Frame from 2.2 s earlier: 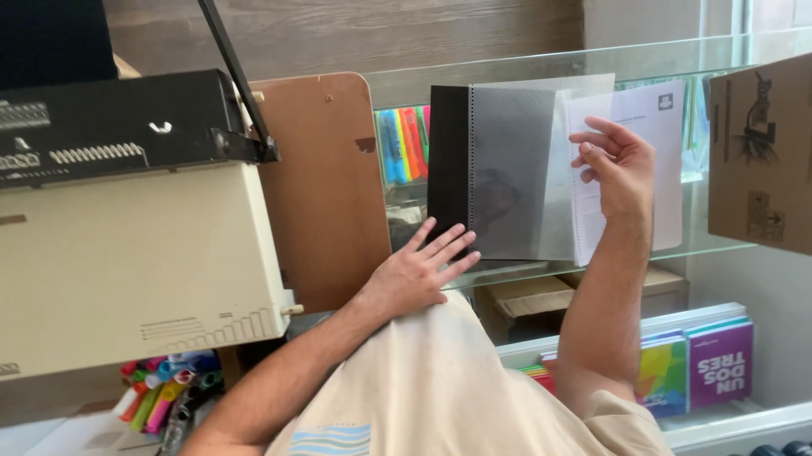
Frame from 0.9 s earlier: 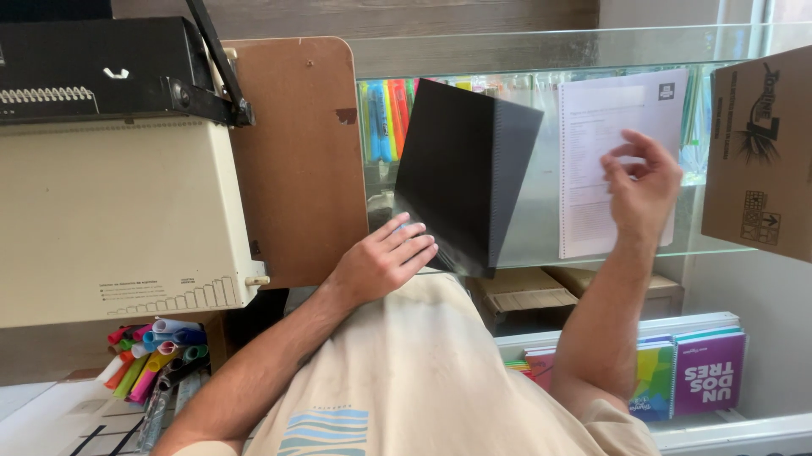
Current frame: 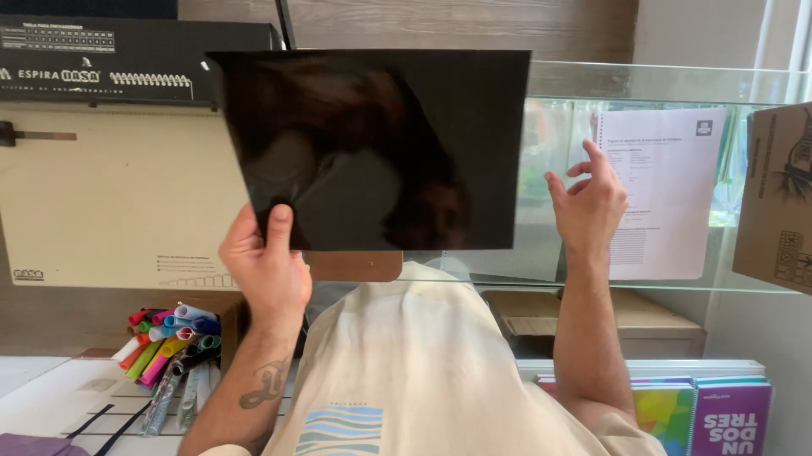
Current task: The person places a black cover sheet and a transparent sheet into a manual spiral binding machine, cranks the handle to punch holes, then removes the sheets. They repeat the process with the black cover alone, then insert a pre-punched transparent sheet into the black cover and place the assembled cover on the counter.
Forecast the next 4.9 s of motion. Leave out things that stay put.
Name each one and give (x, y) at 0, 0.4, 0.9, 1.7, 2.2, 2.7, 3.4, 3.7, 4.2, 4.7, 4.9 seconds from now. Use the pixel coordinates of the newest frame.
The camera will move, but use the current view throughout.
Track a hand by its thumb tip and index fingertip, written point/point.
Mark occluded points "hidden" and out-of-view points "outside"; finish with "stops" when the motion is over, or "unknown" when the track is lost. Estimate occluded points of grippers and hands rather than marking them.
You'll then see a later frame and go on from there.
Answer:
black plastic cover sheet: (378, 149) (439, 171) (444, 204) (469, 256) (420, 197) (411, 185) (265, 229) (207, 222) (185, 187) (145, 170) (141, 166)
left hand: (280, 215)/(278, 206) (339, 218)/(332, 196) (378, 246)/(370, 234) (388, 257)/(388, 240) (326, 202)/(313, 164) (211, 80)/(299, 48) (189, 191)/(194, 173) (139, 150)/(148, 135) (171, 232)/(134, 170) (169, 211)/(123, 148) (170, 204)/(122, 141)
right hand: (550, 175)/(587, 142) (569, 184)/(536, 178) (527, 215)/(537, 192) (539, 255)/(534, 218) (586, 294)/(531, 230) (468, 210)/(466, 194) (390, 223)/(378, 210) (311, 249)/(313, 233) (290, 236)/(303, 215) (227, 243)/(221, 220) (212, 252)/(209, 216)

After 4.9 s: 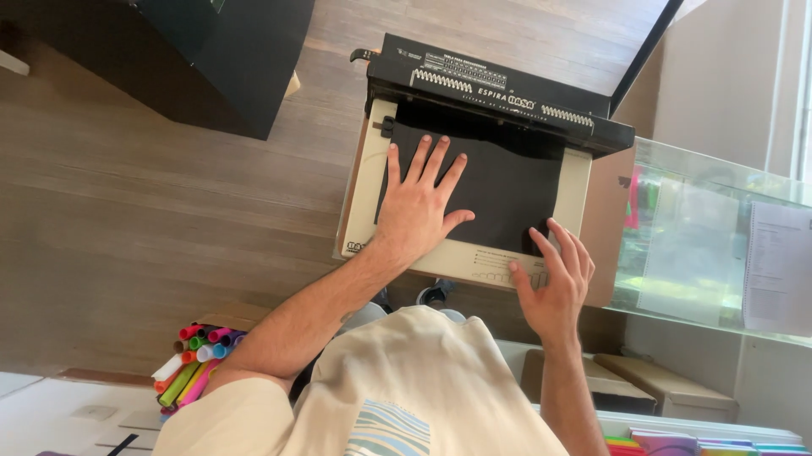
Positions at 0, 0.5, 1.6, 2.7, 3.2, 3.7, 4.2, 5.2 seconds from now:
black binding machine lever: (660, 25) (660, 25) (660, 25) (665, 38) (684, 149) (673, 216) (634, 258) (585, 287)
left hand: (474, 215)/(463, 158) (493, 246)/(486, 185) (497, 243)/(494, 183) (475, 227)/(481, 180) (472, 228)/(476, 180) (475, 236)/(479, 182) (477, 237)/(481, 182) (473, 231)/(478, 177)
right hand: (513, 261)/(534, 229) (501, 263)/(530, 224) (678, 78)/(682, 60) outside (792, 68)/(713, 90) (754, 189)/(697, 229) (675, 292)/(636, 312) (592, 323)/(560, 327)

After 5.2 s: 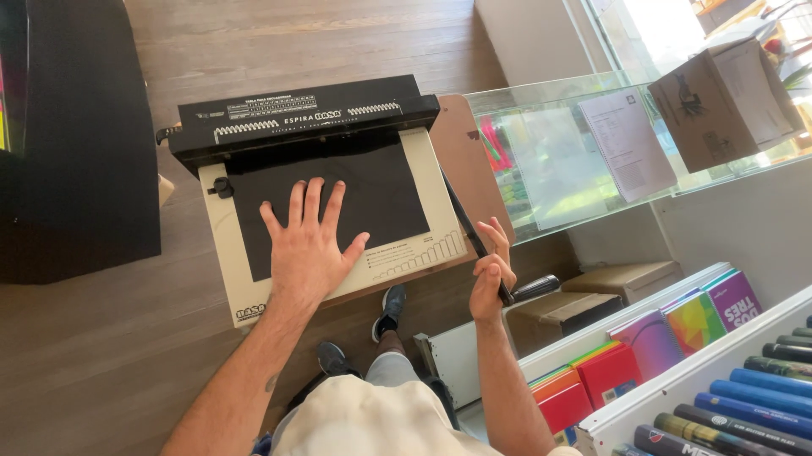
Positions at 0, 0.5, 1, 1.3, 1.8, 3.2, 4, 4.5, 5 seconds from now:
black plastic cover sheet: (326, 205) (333, 200) (339, 203) (343, 205) (343, 204) (332, 202) (342, 204) (345, 208) (349, 234)
black binding machine lever: (472, 234) (492, 173) (461, 20) (433, 14) (421, 13) (480, 231) (476, 31) (425, 22) (402, 25)
left hand: (363, 236)/(341, 188) (370, 238)/(345, 189) (374, 236)/(347, 187) (378, 236)/(349, 187) (377, 236)/(350, 187) (366, 239)/(344, 188) (374, 235)/(348, 186) (380, 243)/(355, 192) (384, 276)/(358, 224)
right hand: (493, 262)/(478, 279) (527, 154)/(491, 177) outside outside outside (484, 252)/(476, 221) outside/(445, 10) outside/(402, 2) (444, 149)/(450, 120)

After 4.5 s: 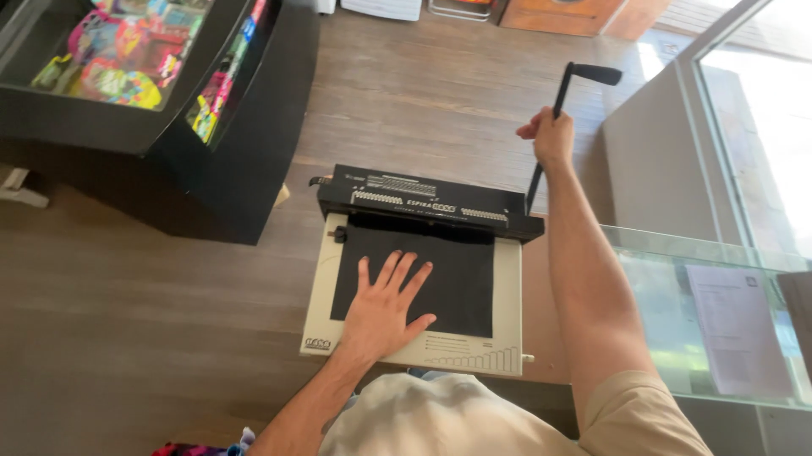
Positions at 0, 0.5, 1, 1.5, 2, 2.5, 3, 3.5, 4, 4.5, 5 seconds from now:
black plastic cover sheet: (415, 276) (409, 301) (409, 305) (387, 273) (378, 298) (464, 340) (446, 344) (443, 390) (454, 373) (452, 365) (577, 382)
black binding machine lever: (546, 146) (529, 177) stops
left hand: (433, 319)/(429, 266) (425, 352)/(421, 296) (402, 385)/(430, 321) (342, 288)/(350, 289) (343, 304)/(347, 313) outside/(471, 396) outside/(462, 407) (417, 390)/(437, 370) (448, 369)/(465, 308) (350, 400)/(366, 328) (348, 394)/(348, 391)
right hand: (543, 110)/(531, 121) (524, 261)/(539, 237) (412, 375)/(444, 321) (472, 395)/(484, 337) (515, 399)/(446, 339) (504, 419)/(463, 330) (512, 390)/(472, 352) (453, 425)/(440, 401) (453, 407)/(449, 401) (458, 404)/(454, 397) (576, 425)/(598, 423)

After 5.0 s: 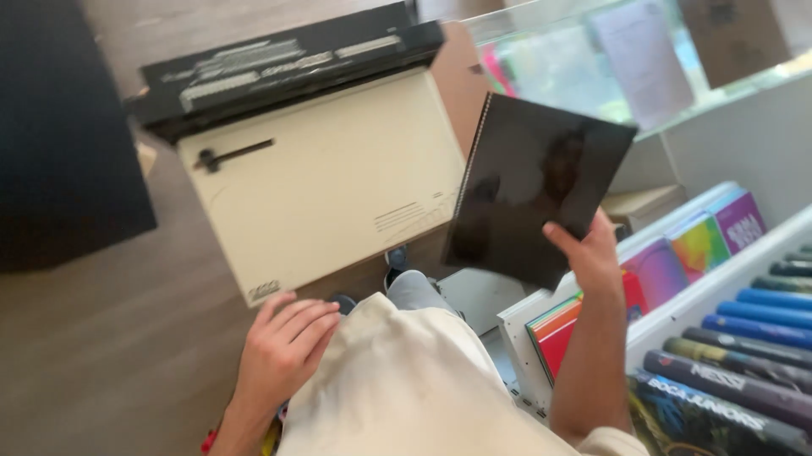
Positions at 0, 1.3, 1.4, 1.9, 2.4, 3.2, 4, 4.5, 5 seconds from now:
black plastic cover sheet: (535, 190) (555, 101) (561, 98) (660, 31) (593, 81) (572, 91) (658, 76) (618, 89) (598, 101)
transparent punched cover sheet: (556, 76) hidden hidden (587, 83) (556, 49) (564, 12) (548, 19) (567, 18) (562, 15)
left hand: (336, 320)/(336, 318) (557, 160)/(562, 118) (566, 142)/(556, 106) (577, 164)/(587, 138) (522, 128)/(514, 122) (531, 97)/(518, 91) (535, 107)/(522, 99) (544, 104)/(529, 97) (541, 106)/(537, 103)
right hand: (547, 226)/(564, 215) (594, 94)/(592, 89) (597, 94)/(594, 85) (696, 51)/(699, 45) (632, 89)/(636, 78) (608, 81)/(601, 75) (594, 88)/(604, 88) (574, 95)/(571, 90) (558, 110)/(550, 112)

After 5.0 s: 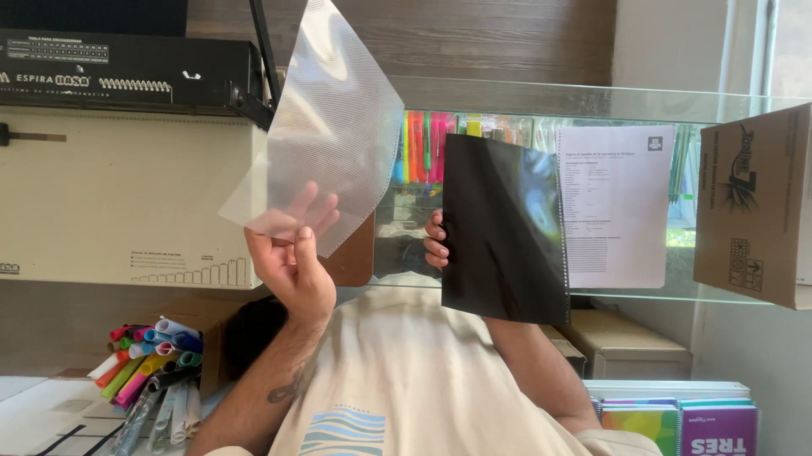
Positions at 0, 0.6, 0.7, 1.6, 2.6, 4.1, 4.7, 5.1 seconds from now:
black plastic cover sheet: (504, 229) (485, 201) (480, 200) (466, 198) (452, 205) (432, 230) (458, 210) (476, 201)
transparent punched cover sheet: (324, 139) (319, 130) (341, 129) (467, 202) (458, 207) (434, 225) (459, 206) (475, 197)
left hand: (300, 226)/(293, 220) (311, 221)/(315, 203) (328, 229)/(339, 230) (440, 269)/(450, 237) (389, 208)/(393, 199) (373, 231)/(376, 207) (406, 225)/(410, 207) (425, 218)/(423, 200)
right hand: (456, 218)/(439, 216) (539, 206)/(548, 187) (534, 208)/(545, 187) (503, 217)/(510, 194) (491, 219)/(492, 217) (471, 245)/(477, 252) (489, 222)/(494, 230) (511, 219)/(513, 221)

